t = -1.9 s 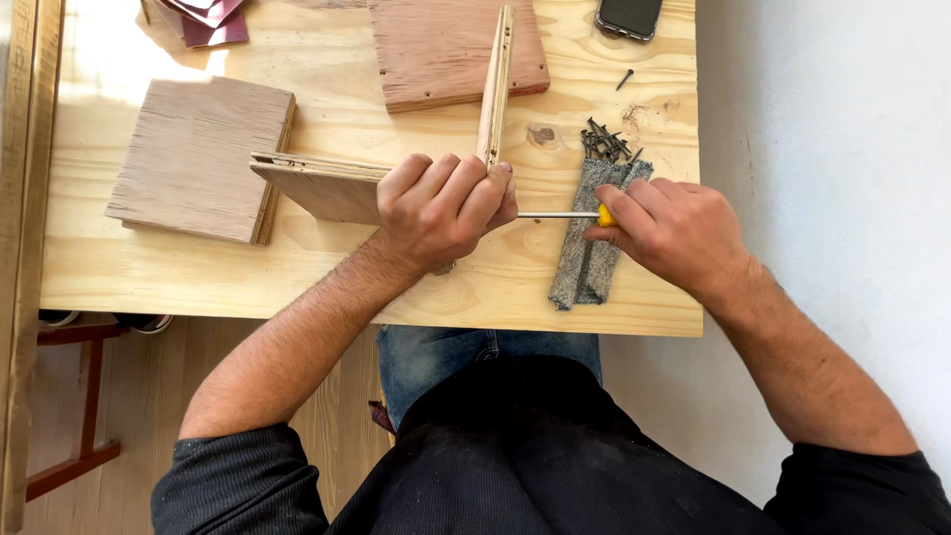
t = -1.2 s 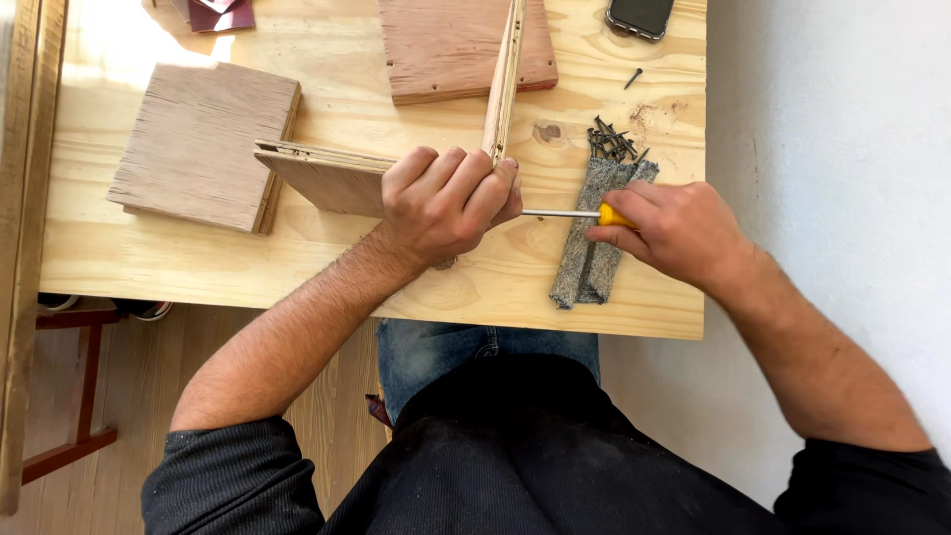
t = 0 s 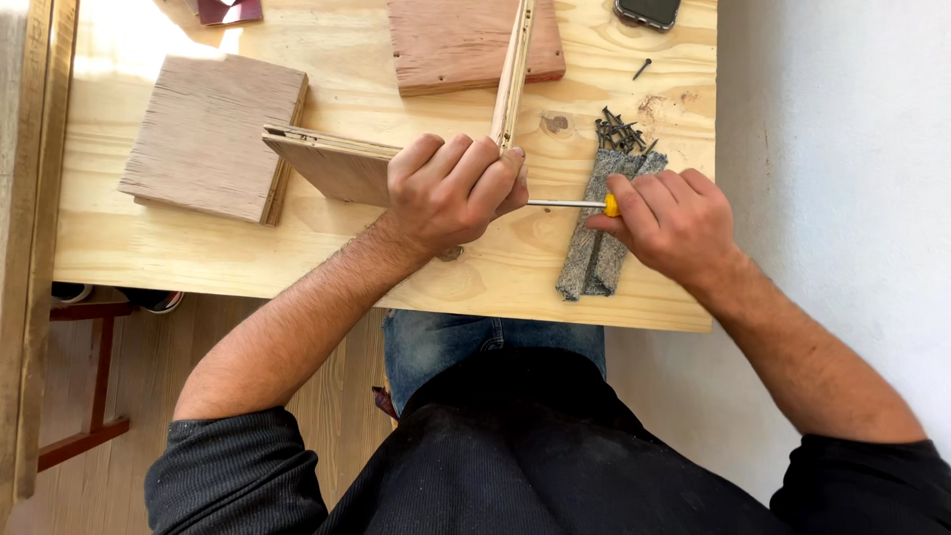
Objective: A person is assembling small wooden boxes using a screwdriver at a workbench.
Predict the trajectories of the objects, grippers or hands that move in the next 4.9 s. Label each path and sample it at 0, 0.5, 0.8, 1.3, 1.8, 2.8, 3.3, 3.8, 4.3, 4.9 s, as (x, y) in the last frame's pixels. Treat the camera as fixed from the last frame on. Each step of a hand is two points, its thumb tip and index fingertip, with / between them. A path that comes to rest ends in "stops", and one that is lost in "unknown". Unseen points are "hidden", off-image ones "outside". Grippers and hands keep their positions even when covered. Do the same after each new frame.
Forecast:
yellow-handled screwdriver: (609, 205) (610, 210) (607, 206) (602, 202) (605, 214) (622, 224) (611, 222) (674, 213) (630, 194) (630, 194)
L-shaped pair of joined plywood panels: (364, 166) (364, 166) (361, 167) (357, 167) (347, 167) (354, 166) (353, 164) (358, 159) (354, 153) (351, 152)
left hand: (523, 166)/(506, 162) (520, 167)/(505, 160) (519, 166)/(505, 159) (519, 163)/(503, 158) (523, 163)/(458, 169) (515, 155)/(464, 173) (508, 153)/(461, 171) (510, 159)/(461, 175) (513, 153)/(460, 170) (502, 149)/(459, 169)
right hand: (587, 217)/(615, 175) (589, 256)/(602, 225) (590, 221)/(616, 191) (590, 230)/(607, 199) (589, 219)/(610, 207) (589, 222)/(617, 198) (586, 220)/(615, 241) (642, 247)/(640, 232) (628, 177)/(624, 157) (654, 74)/(645, 69)

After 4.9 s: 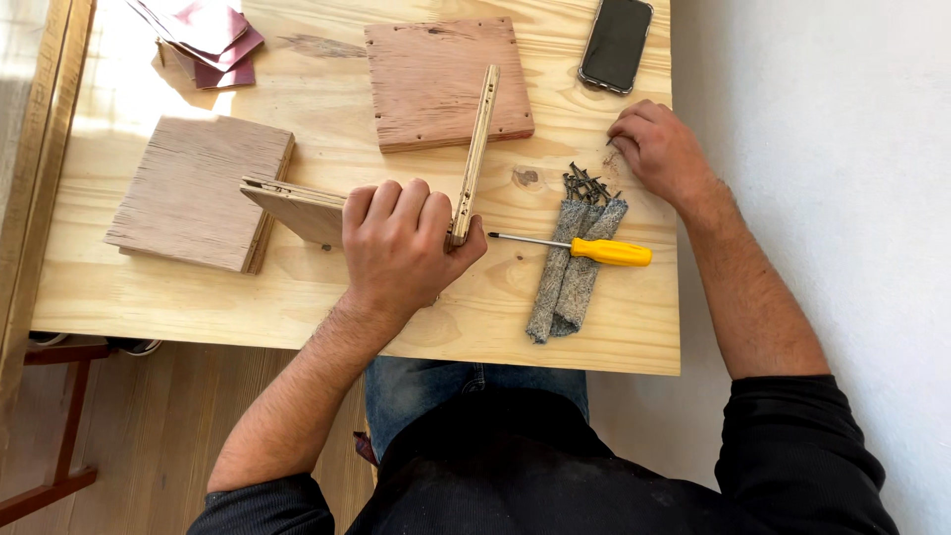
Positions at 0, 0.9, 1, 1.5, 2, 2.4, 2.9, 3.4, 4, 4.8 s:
yellow-handled screwdriver: (576, 248) (576, 248) (576, 248) (576, 248) (576, 248) (576, 248) (576, 248) (576, 248) (595, 282) (594, 277)
dark screw: (611, 140) (481, 241) (477, 235) (472, 239) (470, 240) (472, 240) (470, 237) (477, 239) stops
left hand: (470, 210)/(430, 229) (478, 235)/(426, 228) (476, 233)/(426, 227) (474, 230)/(425, 229) (473, 229)/(424, 227) (477, 229)/(423, 226) (472, 228)/(422, 228) (471, 227)/(425, 229) stops
right hand: (618, 135)/(610, 130) (494, 244)/(483, 239) (496, 239)/(489, 228) (481, 245)/(488, 240) (481, 220)/(479, 254) (495, 209)/(483, 263) (481, 227)/(475, 259) (535, 228)/(502, 266) (611, 299)/(620, 266) (611, 292)/(617, 267)

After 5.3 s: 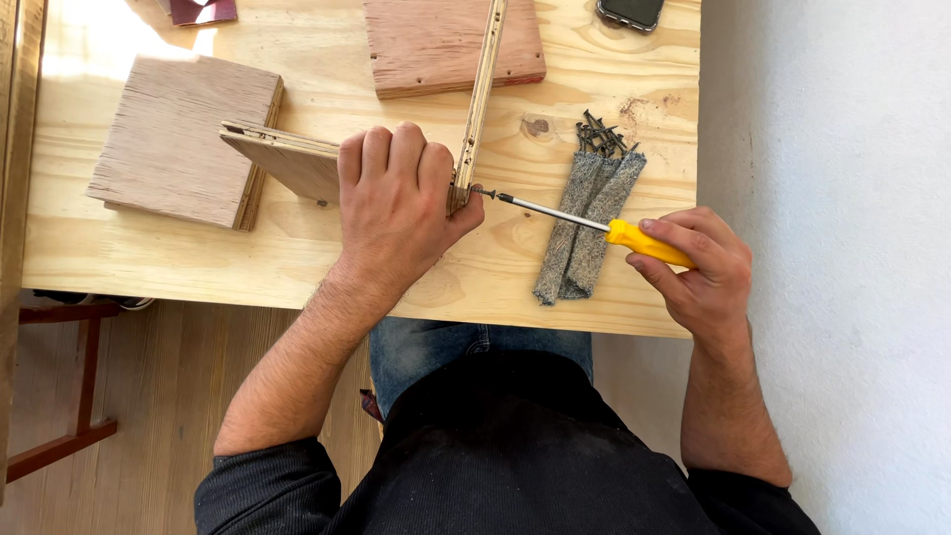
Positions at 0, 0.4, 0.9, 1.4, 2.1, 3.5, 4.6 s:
yellow-handled screwdriver: (614, 232) (614, 235) (613, 229) (615, 221) (609, 225) (606, 208) (607, 210)
right hand: (631, 249)/(643, 221) (632, 251)/(644, 230) (646, 256)/(677, 244) (677, 244)/(706, 225) (673, 253)/(711, 197) (684, 237)/(707, 204) (706, 212)/(665, 198)

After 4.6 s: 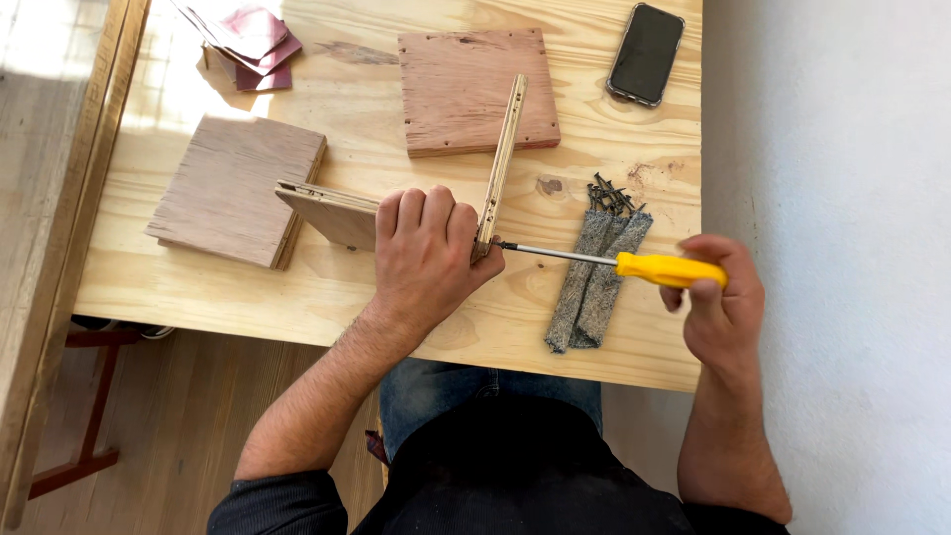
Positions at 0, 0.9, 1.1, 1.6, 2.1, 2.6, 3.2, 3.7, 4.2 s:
left hand: (489, 233)/(453, 234) (488, 234)/(456, 234) (487, 235)/(453, 235) (489, 233)/(454, 233) (489, 236)/(457, 232) (510, 229)/(458, 234) (496, 228)/(460, 231) stops
right hand: (714, 269)/(675, 255) (667, 283)/(682, 255) (668, 293)/(699, 268) (655, 290)/(675, 271) (665, 268)/(669, 272) (677, 229)/(695, 280) (617, 290)/(613, 292) (610, 262)/(602, 287) (599, 279)/(616, 263)

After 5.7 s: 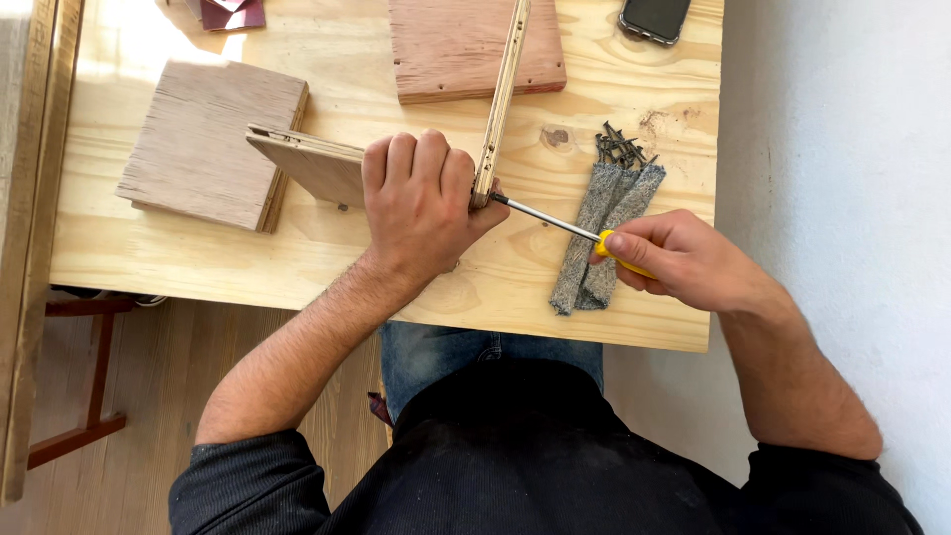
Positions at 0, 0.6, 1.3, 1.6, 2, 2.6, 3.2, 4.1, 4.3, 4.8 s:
yellow-handled screwdriver: (603, 241) (600, 240) (601, 228) (604, 225) (597, 236) (637, 254) (647, 265) (626, 257) (621, 252) (617, 254)
L-shaped pair of joined plywood panels: (346, 171) (341, 169) (338, 168) (341, 165) (339, 168) (315, 159) (327, 157) (437, 180) (389, 132) (372, 145)
left hand: (498, 177)/(450, 182) (491, 170)/(445, 174) (488, 175)/(443, 180) (487, 176)/(444, 185) (486, 172)/(441, 178) (489, 210)/(436, 131) (473, 190)/(449, 167) (476, 191)/(446, 183) (449, 226)/(428, 204) (339, 247)/(346, 234)
right hand: (609, 238)/(614, 276) (611, 238)/(586, 243) (600, 238)/(615, 209) (615, 232)/(610, 236) (588, 246)/(606, 221) (631, 265)/(630, 237) (640, 269)/(643, 256) (622, 266)/(630, 248) stops

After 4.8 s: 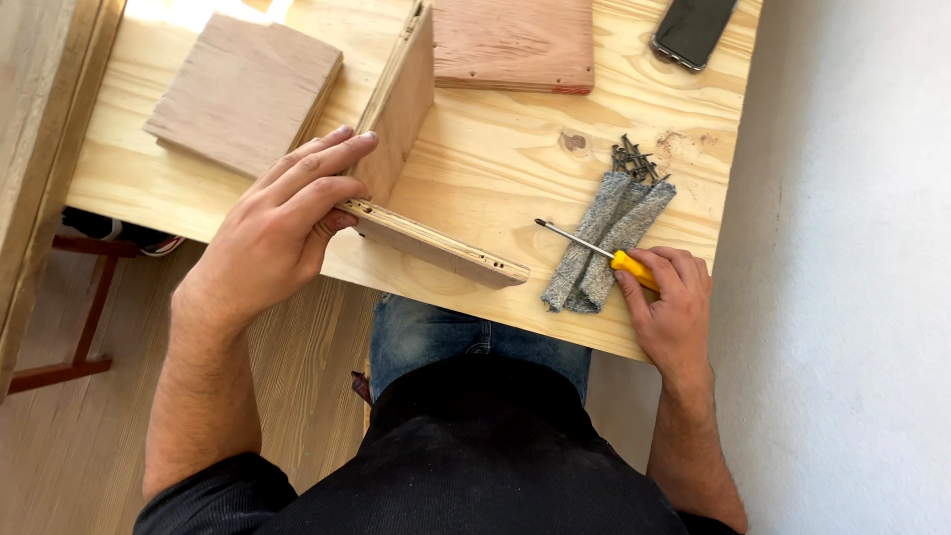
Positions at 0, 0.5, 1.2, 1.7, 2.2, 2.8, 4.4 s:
yellow-handled screwdriver: (618, 260) (615, 259) (643, 261) stops
L-shaped pair of joined plywood panels: (398, 107) (366, 131) (366, 131) (366, 131) (366, 131) (372, 128) (371, 77)
square pale plywood panel: (242, 94) (242, 94) (218, 79) (75, 93) (510, 193) (500, 198) (543, 119)
left hand: (352, 205)/(360, 193) (263, 178)/(224, 98) (223, 156)/(191, 119) (28, 103)/(20, 85) (475, 224)/(430, 149) (439, 309)/(402, 256) (503, 237)/(457, 185)
right hand: (620, 272)/(627, 254) (615, 274)/(627, 253) (643, 274)/(656, 258) (638, 249)/(660, 220) (508, 239)/(613, 62) (474, 234)/(477, 230) (619, 77)/(624, 30)

